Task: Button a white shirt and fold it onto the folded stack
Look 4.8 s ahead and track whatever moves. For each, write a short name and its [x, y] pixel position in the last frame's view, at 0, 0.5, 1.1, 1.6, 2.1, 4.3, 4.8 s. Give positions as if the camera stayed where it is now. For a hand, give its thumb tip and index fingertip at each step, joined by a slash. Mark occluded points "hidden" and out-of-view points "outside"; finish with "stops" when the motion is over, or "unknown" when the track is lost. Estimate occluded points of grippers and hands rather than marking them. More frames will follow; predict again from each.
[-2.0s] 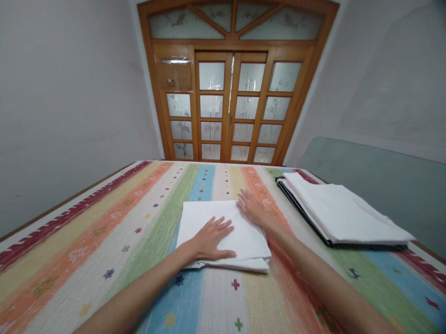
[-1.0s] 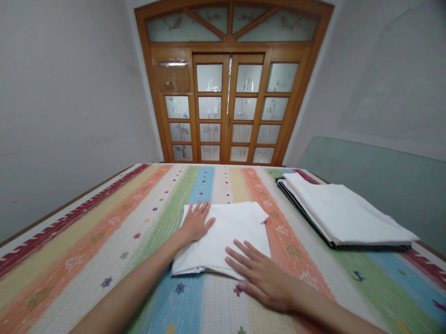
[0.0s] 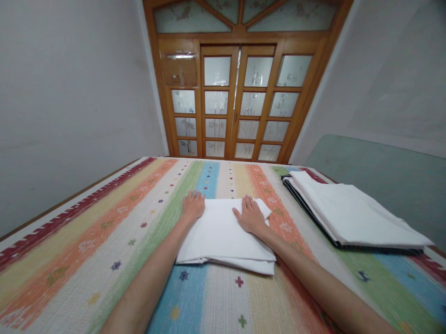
white shirt: [224, 234] [224, 235] [226, 223] [242, 232] [242, 233] [365, 195] [354, 202]
left hand: [203, 197]/[200, 194] [195, 198]/[191, 191] [185, 203]/[187, 201] [204, 259]/[206, 248] [209, 218]/[200, 213] [330, 193]/[312, 178] [324, 204]/[303, 185]
right hand: [235, 209]/[243, 198] [212, 236]/[214, 218] [249, 244]/[237, 235] [267, 220]/[262, 210] unknown

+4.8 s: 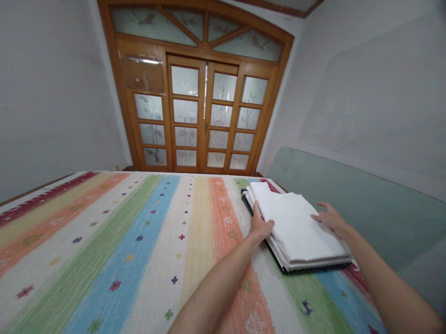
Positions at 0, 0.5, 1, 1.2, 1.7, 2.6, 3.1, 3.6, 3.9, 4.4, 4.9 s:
white shirt: [296, 225] [295, 227] [290, 233] stops
left hand: [274, 225]/[257, 203] [275, 227]/[267, 210] [295, 258]/[295, 241] [275, 259]/[277, 235] [168, 247]/[174, 228] unknown
right hand: [310, 215]/[316, 204] [312, 217]/[312, 207] [294, 216]/[295, 210] [291, 213]/[291, 210] [214, 227]/[212, 215] [181, 265]/[182, 244] stops

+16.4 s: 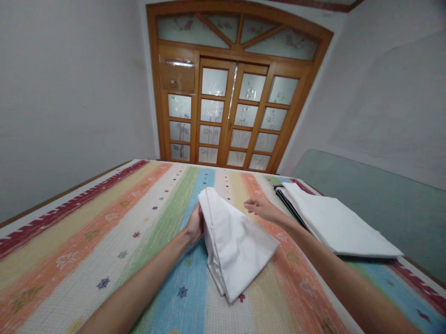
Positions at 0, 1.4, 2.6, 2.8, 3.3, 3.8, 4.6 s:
white shirt: [233, 243] [223, 243] [223, 224] [223, 223] [223, 224] [222, 225] [223, 232]
left hand: [203, 200]/[217, 202] [187, 204]/[187, 193] [190, 251]/[191, 256] [213, 244]/[213, 239] [220, 240]/[220, 244] [224, 242]/[225, 240] [206, 221]/[204, 227]

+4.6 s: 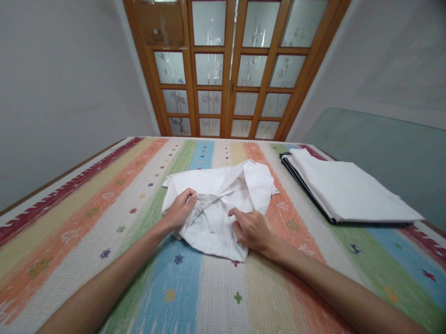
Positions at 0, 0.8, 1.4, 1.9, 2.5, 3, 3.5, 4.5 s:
white shirt: [220, 204] [220, 212] [220, 201] [220, 202] [212, 199] stops
left hand: [198, 196]/[197, 202] [209, 207]/[205, 204] [183, 148]/[185, 141] [189, 186]/[193, 185] [102, 205]/[100, 208] [101, 198]/[104, 200] [216, 198]/[211, 197] [212, 195]/[210, 194]
right hand: [235, 223]/[229, 221] [244, 187]/[234, 175] [290, 169]/[287, 164] [238, 193]/[238, 193] [238, 194]/[238, 196] [314, 173]/[312, 171] [219, 193]/[216, 195] [215, 194]/[212, 197]

